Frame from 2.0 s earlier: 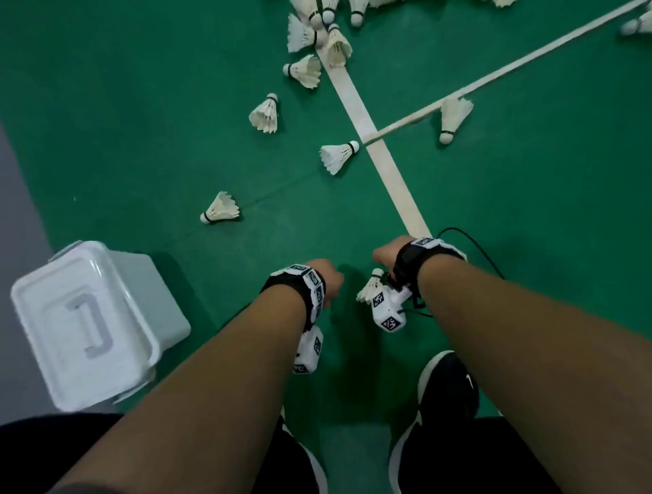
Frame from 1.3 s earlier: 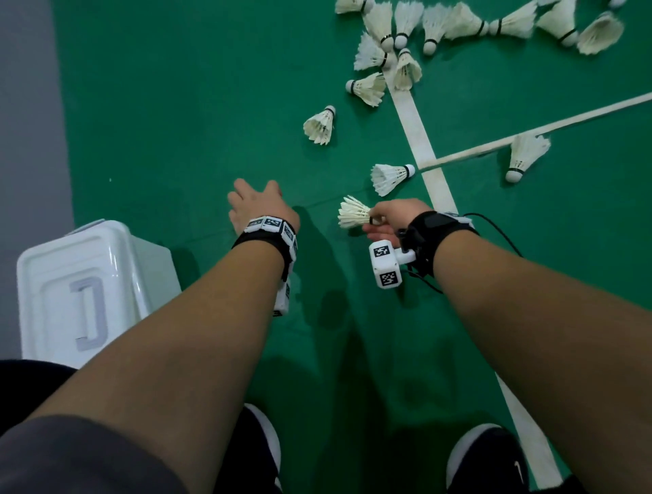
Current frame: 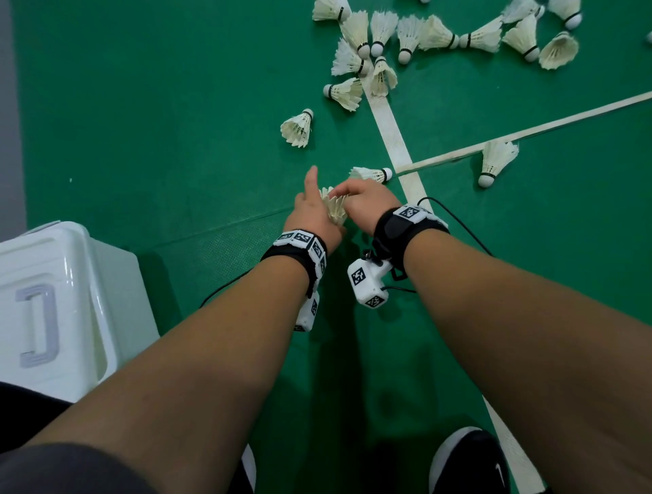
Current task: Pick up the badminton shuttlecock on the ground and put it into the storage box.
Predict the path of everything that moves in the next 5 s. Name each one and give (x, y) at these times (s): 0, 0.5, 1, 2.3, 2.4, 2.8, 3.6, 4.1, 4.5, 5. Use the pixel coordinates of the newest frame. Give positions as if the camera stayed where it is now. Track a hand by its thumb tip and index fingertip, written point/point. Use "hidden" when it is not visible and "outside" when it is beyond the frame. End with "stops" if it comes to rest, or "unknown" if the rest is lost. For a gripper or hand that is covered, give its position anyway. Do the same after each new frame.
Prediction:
white shuttlecock stack: (332, 208) (323, 204) (336, 206) (391, 200) (387, 203) (372, 212) (350, 209) (334, 214) (336, 219) (334, 221)
white feather shuttlecock: (370, 176) (359, 185) (352, 181) hidden hidden hidden hidden hidden hidden hidden
white feather shuttlecock: (496, 161) (496, 161) (496, 161) (475, 160) (436, 162) (364, 165) (355, 164) (393, 158) (391, 165) (362, 190)
left hand: (335, 231)/(314, 172) (326, 223)/(316, 191) (324, 228)/(327, 186) (378, 224)/(382, 171) (377, 226)/(375, 174) (364, 238)/(362, 182) (342, 227)/(344, 180) (326, 238)/(321, 188) (326, 242)/(325, 192) (327, 244)/(324, 192)
right hand: (352, 207)/(329, 199) (364, 206)/(346, 189) (373, 180)/(362, 182) (463, 185)/(457, 180) (432, 182)/(431, 186) (379, 181)/(381, 179) (353, 175)/(347, 180) (393, 176)/(392, 163) (396, 187)/(395, 162) (371, 202)/(360, 177)

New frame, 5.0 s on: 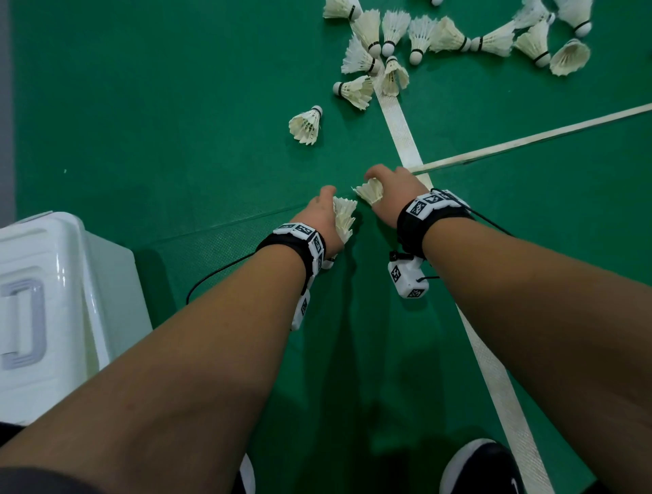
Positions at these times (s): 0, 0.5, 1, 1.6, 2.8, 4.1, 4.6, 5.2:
white shuttlecock stack: (343, 220) (345, 206) (356, 189) (376, 178) (366, 202) (217, 195) (137, 206) (79, 253)
white feather shuttlecock: (370, 190) (347, 186) hidden hidden hidden hidden hidden hidden
white feather shuttlecock: (306, 125) (306, 125) (306, 125) (306, 125) (345, 139) (199, 142) hidden hidden
white plastic box lid with handle: (28, 318) (28, 318) (28, 318) (28, 318) (28, 318) (28, 318) (28, 318) (42, 321)
left hand: (335, 244)/(332, 191) (341, 231)/(327, 172) (355, 224)/(337, 158) (372, 209)/(350, 167) (329, 135)/(332, 127) (195, 95)/(193, 99) (34, 87)/(41, 113) (29, 266)/(41, 222)
right hand: (381, 202)/(370, 176) (345, 185)/(359, 191) (346, 157)/(371, 159) (368, 167)/(393, 147) (349, 194)/(374, 155) (198, 184)/(214, 137) (118, 193)/(148, 148) (63, 243)/(91, 204)

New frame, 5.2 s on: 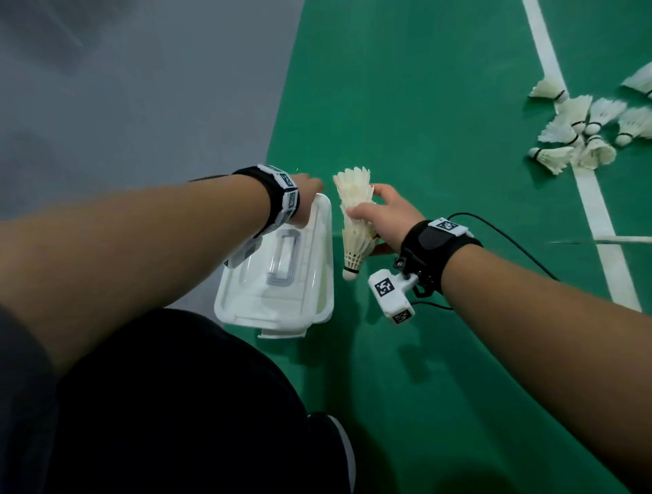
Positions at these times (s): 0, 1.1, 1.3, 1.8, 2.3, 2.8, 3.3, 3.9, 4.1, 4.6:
white shuttlecock stack: (356, 221) (300, 247) (287, 258) (287, 272) stops
white plastic box lid with handle: (277, 263) (230, 272) (226, 273) (237, 264) (301, 157) (325, 132) (332, 111) (322, 163) stops
left hand: (300, 222)/(310, 197) (243, 229)/(261, 200) (232, 221)/(253, 198) (262, 206)/(268, 196) (285, 73)/(298, 66) (332, 47)/(344, 33) (333, 107)/(352, 94) (366, 177)/(367, 178) (414, 178)/(412, 183) (576, 222)/(566, 239)
right hand: (352, 211)/(364, 192) (292, 235)/(307, 218) (272, 243)/(297, 241) (298, 240)/(298, 247) (316, 172)/(324, 172) (371, 171)/(380, 156) (379, 137)/(400, 145) (408, 170)/(406, 170) (455, 180)/(449, 179) outside

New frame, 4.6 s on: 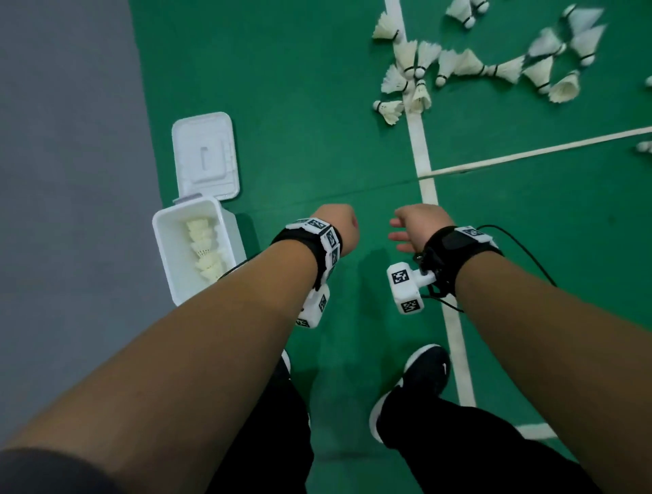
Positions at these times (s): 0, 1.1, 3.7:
white feather shuttlecock: (389, 110) (389, 110) (395, 76)
white shuttlecock stack: (419, 98) (419, 98) (408, 54)
left hand: (349, 224)/(351, 229) (407, 84)/(412, 95) (409, 64)/(395, 70)
right hand: (399, 216)/(394, 219) (474, 101)/(466, 105) (414, 59)/(413, 55)

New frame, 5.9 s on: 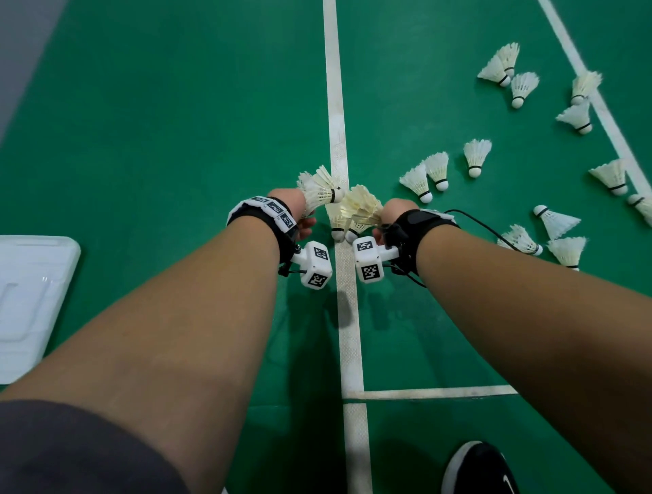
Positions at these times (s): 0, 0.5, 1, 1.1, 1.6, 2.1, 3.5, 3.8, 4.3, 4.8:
white shuttlecock stack: hidden hidden (350, 187) (341, 178) (315, 195) (313, 209) (312, 222) (322, 220) (333, 219) (358, 217)
white feather shuttlecock: (356, 230) (356, 230) (356, 230) (356, 230) (356, 230) (358, 197) hidden hidden hidden hidden
white feather shuttlecock: (337, 221) (337, 221) (337, 221) (337, 221) (337, 221) (337, 221) (346, 193) (330, 206) hidden hidden
left hand: (299, 204)/(311, 204) (320, 193)/(322, 194) (348, 153)/(333, 174) (356, 167)/(345, 177) (335, 210)/(316, 196) (322, 232)/(292, 197) (315, 249)/(300, 211) (325, 252)/(313, 212) (340, 250)/(327, 207) (359, 248)/(350, 205)

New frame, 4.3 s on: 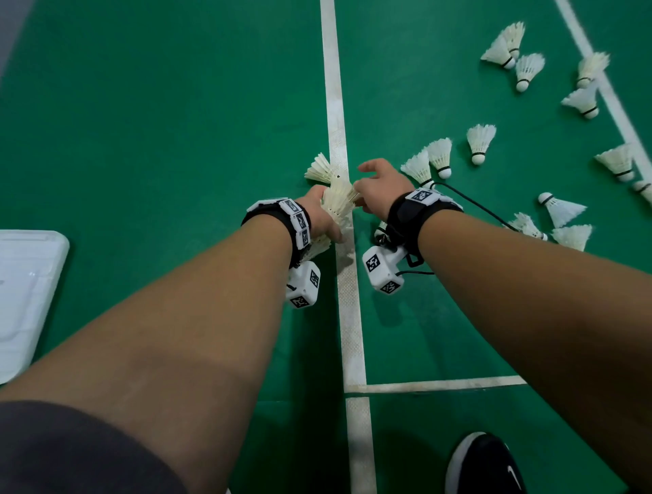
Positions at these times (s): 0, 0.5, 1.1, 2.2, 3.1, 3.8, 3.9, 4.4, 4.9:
white shuttlecock stack: (335, 209) (362, 207) (357, 208) (357, 209) (246, 389) outside outside outside outside
white feather shuttlecock: (382, 232) (382, 232) (407, 187) (373, 191) hidden hidden hidden hidden hidden
left hand: (343, 241)/(328, 196) (363, 239)/(353, 194) (356, 242)/(343, 199) (355, 242)/(346, 202) (278, 479)/(236, 394) outside outside outside outside
right hand: (359, 181)/(358, 170) (415, 198)/(408, 194) (412, 175)/(410, 176) (384, 190)/(379, 184) (263, 343)/(257, 356) outside outside outside outside

